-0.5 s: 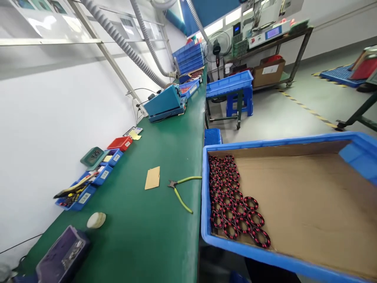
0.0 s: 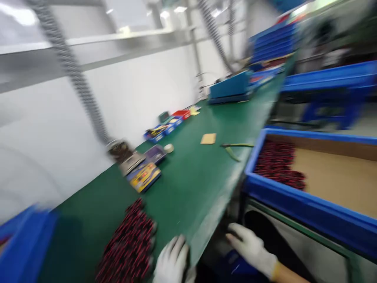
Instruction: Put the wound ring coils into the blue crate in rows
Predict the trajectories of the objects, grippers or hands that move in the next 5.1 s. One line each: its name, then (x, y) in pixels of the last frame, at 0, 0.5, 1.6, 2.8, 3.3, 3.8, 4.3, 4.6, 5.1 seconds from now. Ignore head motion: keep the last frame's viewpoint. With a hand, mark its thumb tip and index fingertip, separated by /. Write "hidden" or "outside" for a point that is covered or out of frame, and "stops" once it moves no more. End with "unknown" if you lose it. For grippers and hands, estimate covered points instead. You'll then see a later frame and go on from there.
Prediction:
black ring coil with red winding: hidden hidden (167, 203) (166, 198) (166, 197) (167, 195) (133, 149) (127, 153) (126, 153)
left hand: (199, 254)/(196, 237) (203, 270)/(196, 251) unknown
right hand: (231, 235)/(233, 233) (192, 217)/(187, 204) (167, 203)/(164, 201) (167, 201)/(166, 193) (166, 198)/(167, 189) (167, 195)/(167, 187) (129, 154)/(136, 148) (127, 158)/(133, 153) (125, 157)/(132, 151)

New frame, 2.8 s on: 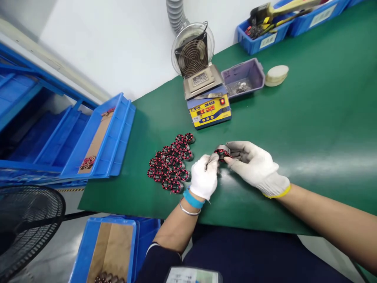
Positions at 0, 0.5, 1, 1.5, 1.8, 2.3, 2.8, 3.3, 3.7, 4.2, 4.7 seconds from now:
black ring coil with red winding: (221, 153) (222, 151) (224, 150) (206, 57) (195, 64) (194, 63) (204, 101) (215, 145) (210, 148) (222, 143) (217, 150)
left hand: (217, 156)/(214, 167) (216, 164)/(213, 173) (213, 162)/(211, 171) (216, 153)/(228, 168) (203, 150)/(223, 165) (203, 150)/(222, 162) (208, 149)/(201, 145) (215, 155)/(206, 153) (214, 154)/(211, 159) (221, 160)/(207, 151) (213, 157)/(212, 163)
right hand: (220, 157)/(224, 145) (222, 154)/(227, 143) (224, 152)/(228, 140) (198, 65)/(211, 57) (192, 73)/(203, 66) (190, 70)/(203, 62) unknown

